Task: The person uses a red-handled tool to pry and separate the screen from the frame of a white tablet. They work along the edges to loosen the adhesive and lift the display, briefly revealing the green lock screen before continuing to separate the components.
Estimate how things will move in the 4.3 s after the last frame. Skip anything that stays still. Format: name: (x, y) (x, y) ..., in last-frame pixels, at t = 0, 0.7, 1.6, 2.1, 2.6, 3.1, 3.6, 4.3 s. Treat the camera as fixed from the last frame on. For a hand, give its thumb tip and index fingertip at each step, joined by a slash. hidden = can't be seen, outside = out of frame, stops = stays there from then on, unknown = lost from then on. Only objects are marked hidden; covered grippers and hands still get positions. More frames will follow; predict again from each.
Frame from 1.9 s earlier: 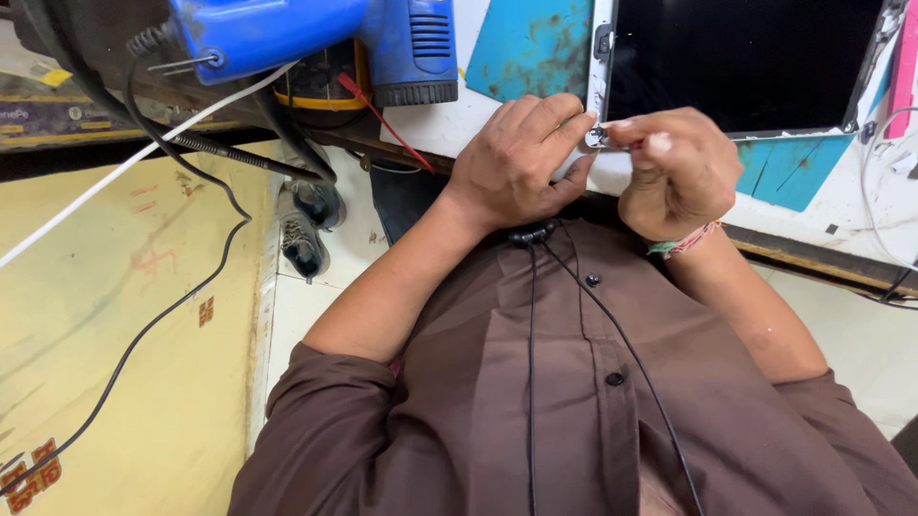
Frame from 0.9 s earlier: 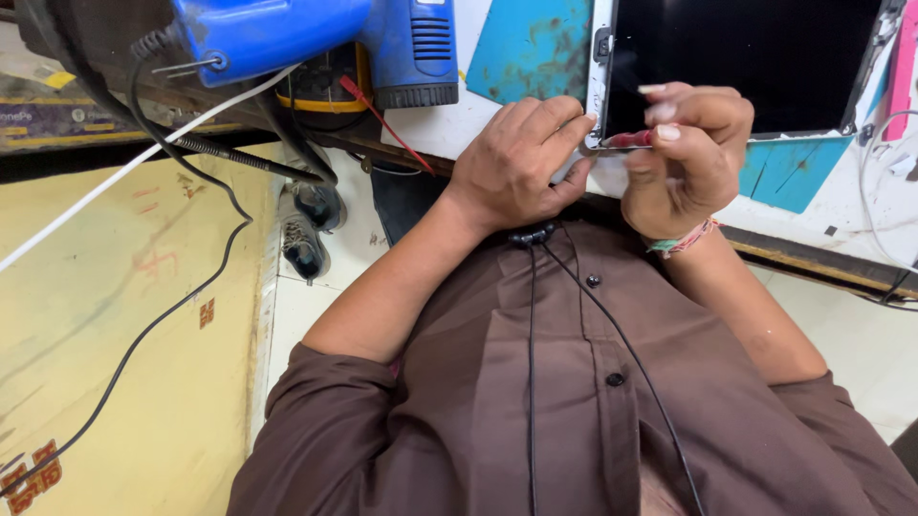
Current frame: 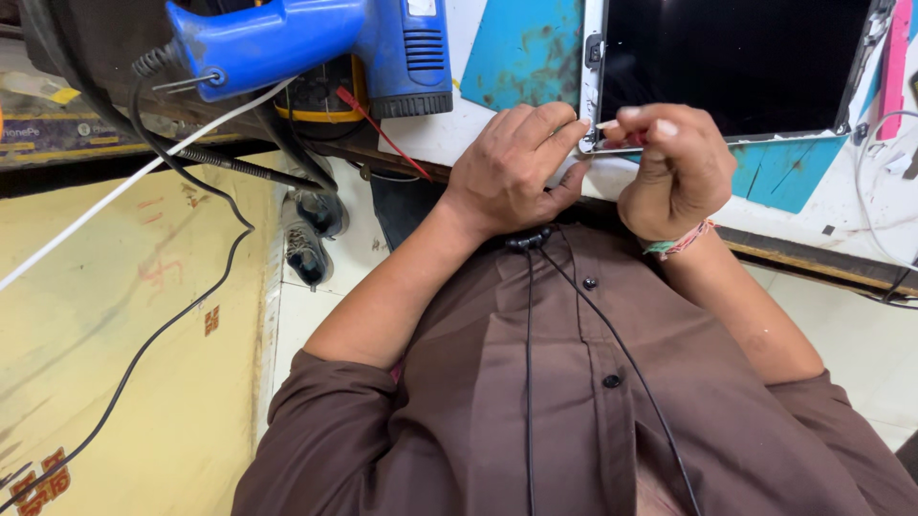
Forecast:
red-handled screwdriver: (631, 138) (633, 138) (682, 119) (687, 132) (619, 138) (585, 134) (618, 131) (705, 128)
left hand: (580, 164)/(582, 122) (581, 165)/(582, 122) (588, 169)/(589, 128) (586, 171)/(595, 149) (580, 176)/(572, 162) (575, 171)/(576, 149) (572, 170)/(579, 142) (582, 169)/(582, 142)
right hand: (639, 143)/(649, 124) (639, 142)/(648, 126) (712, 115)/(759, 83) (707, 130)/(740, 97) (606, 153)/(612, 99) (603, 153)/(590, 114) (608, 152)/(621, 118) (642, 141)/(689, 121)

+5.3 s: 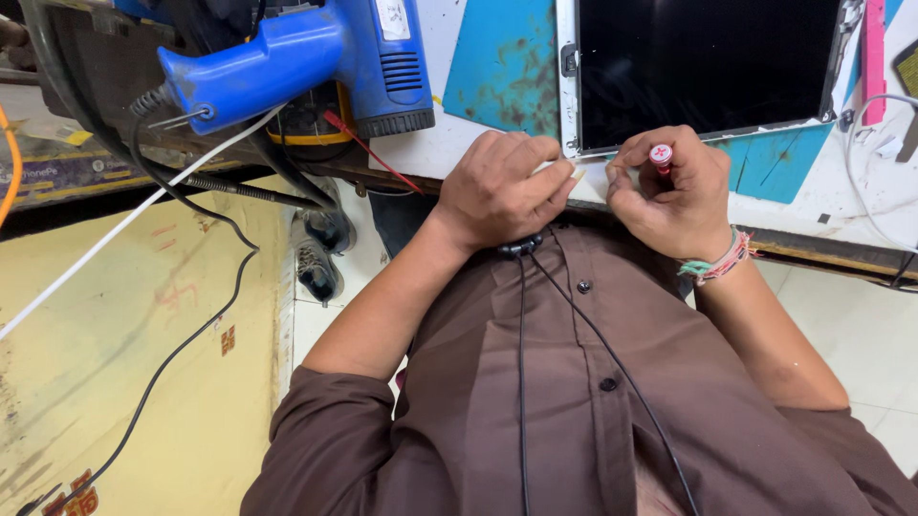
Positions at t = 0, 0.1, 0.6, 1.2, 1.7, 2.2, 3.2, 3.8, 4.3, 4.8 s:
red-handled screwdriver: (661, 159) (656, 166) (600, 192) (610, 197) (606, 193) (584, 189) (634, 188) (630, 186) (633, 193) (639, 196)
left hand: (569, 181)/(563, 167) (568, 184)/(562, 172) (562, 188)/(572, 165) (559, 184)/(549, 154) (552, 167)/(550, 141) (547, 180)/(554, 152) (563, 189)/(568, 166) (546, 207)/(548, 196) unknown
right hand: (616, 166)/(636, 155) (618, 167)/(625, 151) (597, 190)/(581, 153) (602, 198)/(599, 169) (602, 184)/(591, 160) (573, 183)/(575, 173) (606, 176)/(612, 170) stops

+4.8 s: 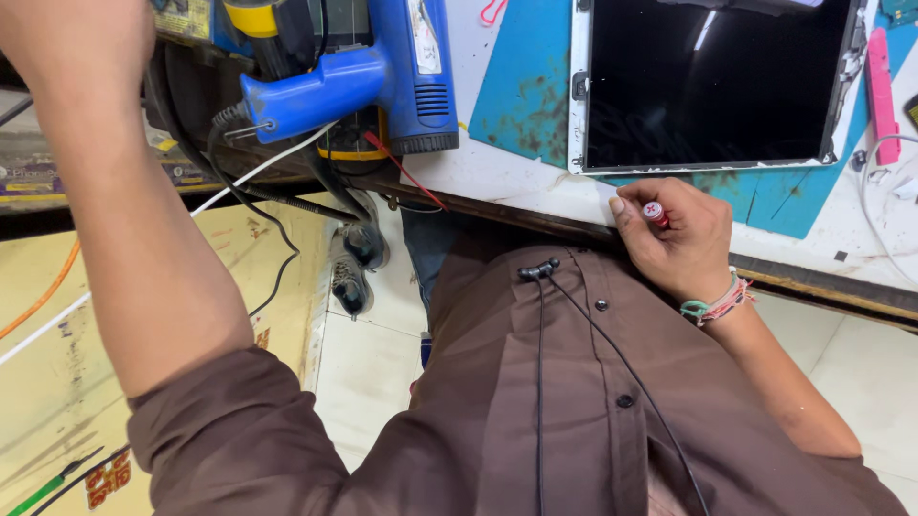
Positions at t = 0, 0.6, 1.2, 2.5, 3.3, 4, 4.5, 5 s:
left hand: outside (535, 155)/(538, 128) (565, 145)/(583, 110) (535, 154)/(537, 144) (575, 145)/(570, 121) (567, 140)/(572, 120) (571, 61)/(575, 33) (558, 30)/(580, 15)

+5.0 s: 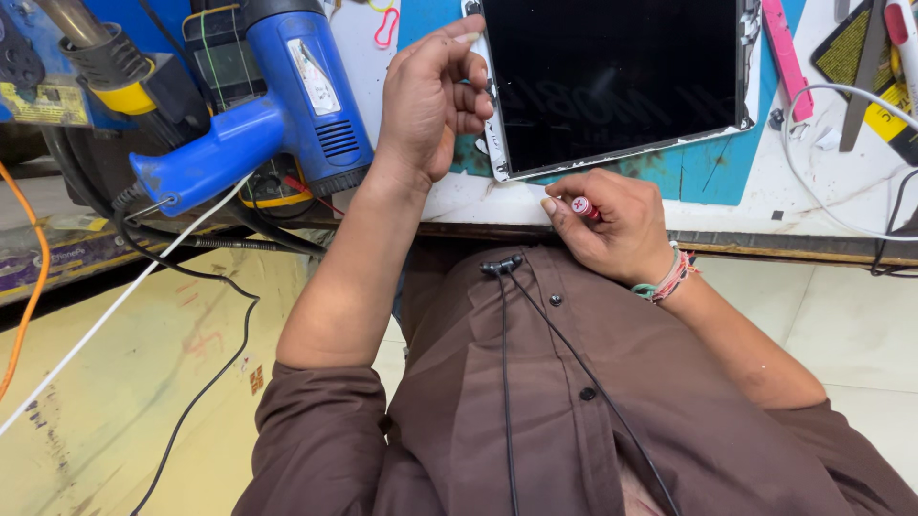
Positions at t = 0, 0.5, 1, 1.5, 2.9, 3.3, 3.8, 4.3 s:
left hand: (455, 42)/(481, 18) (451, 50)/(478, 19) (450, 54)/(479, 21) (453, 64)/(477, 22) (458, 73)/(473, 25) stops

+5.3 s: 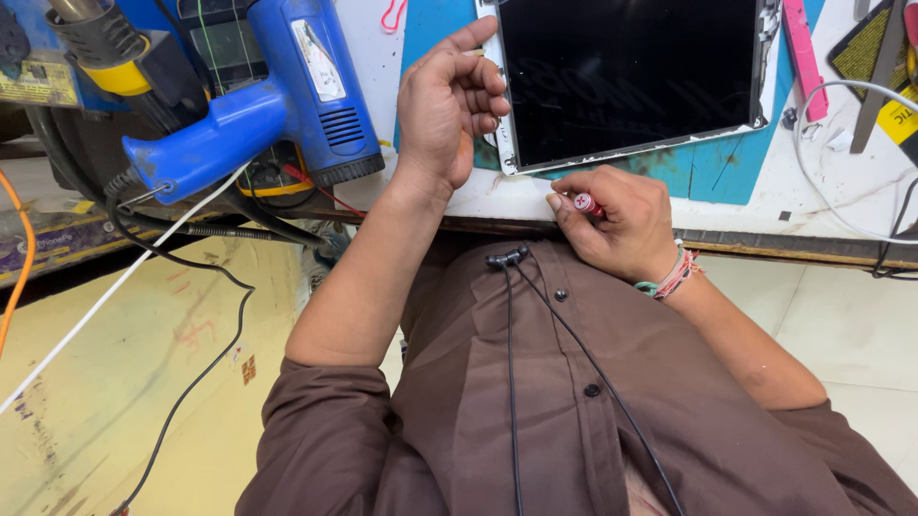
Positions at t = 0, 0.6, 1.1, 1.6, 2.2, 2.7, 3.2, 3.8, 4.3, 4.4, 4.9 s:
left hand: (464, 60)/(492, 20) (467, 58)/(494, 18) (470, 91)/(497, 58) (490, 168)/(514, 138) (489, 166)/(510, 137) (497, 169)/(513, 142) (500, 182)/(516, 159) (499, 180)/(518, 155) (489, 178)/(519, 157) stops

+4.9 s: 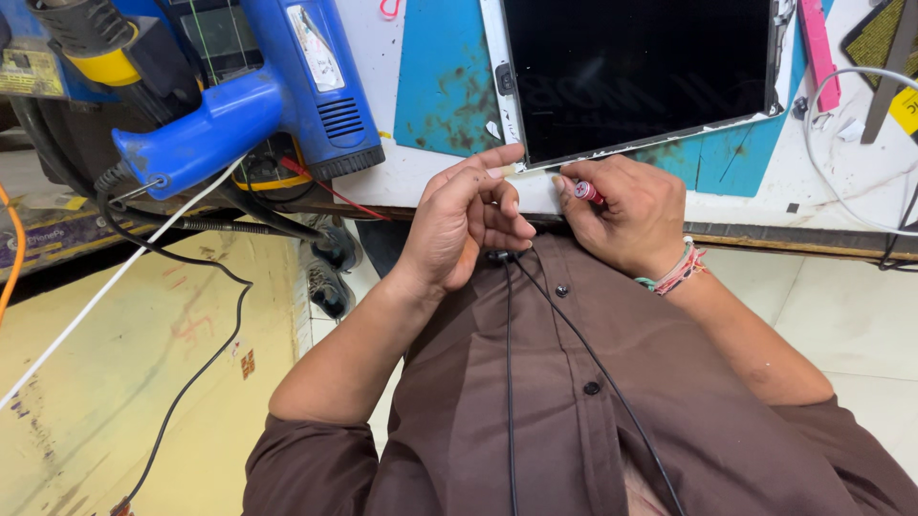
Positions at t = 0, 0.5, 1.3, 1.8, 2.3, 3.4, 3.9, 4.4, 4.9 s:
red-handled screwdriver: (587, 191) (583, 195) (582, 204) (617, 199) (627, 200) (697, 167) (735, 147) (722, 166) (713, 171)
right hand: (559, 179)/(566, 172) (558, 180)/(563, 171) (564, 190)/(568, 178) (597, 174)/(605, 148) (592, 182)/(599, 168) (655, 154)/(670, 141) (713, 140)/(718, 125) (721, 144)/(725, 146) (680, 160)/(696, 155)

